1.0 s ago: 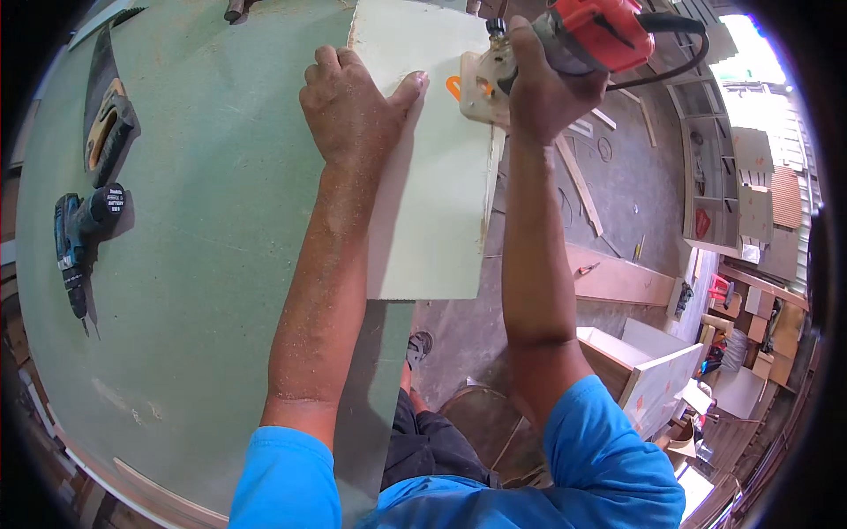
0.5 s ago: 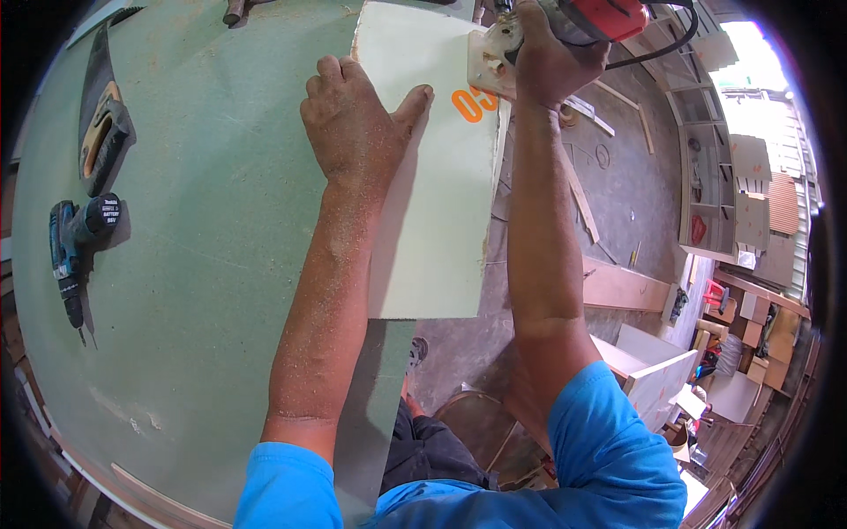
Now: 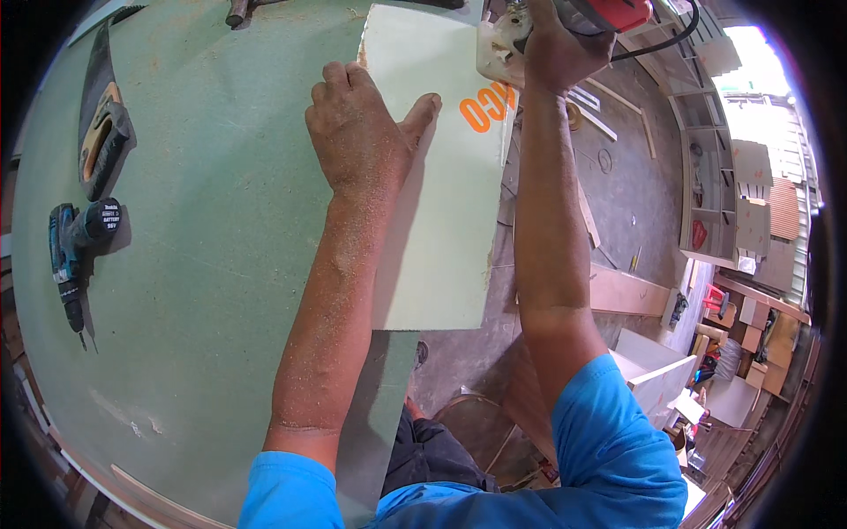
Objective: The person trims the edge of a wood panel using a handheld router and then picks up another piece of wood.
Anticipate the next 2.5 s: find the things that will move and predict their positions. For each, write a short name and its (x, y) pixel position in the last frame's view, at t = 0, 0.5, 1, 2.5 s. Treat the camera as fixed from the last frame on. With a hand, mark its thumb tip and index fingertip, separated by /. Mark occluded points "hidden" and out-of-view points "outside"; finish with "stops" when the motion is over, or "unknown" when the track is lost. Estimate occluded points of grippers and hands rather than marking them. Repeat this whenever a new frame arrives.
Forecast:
red handheld trim router: (580, 13) (577, 3) (575, 0) (643, 234)
left hand: (429, 105)/(357, 86) (429, 103)/(358, 85) (430, 108)/(357, 82) (372, 81)/(331, 68)
right hand: outside outside outside (611, 255)/(638, 218)

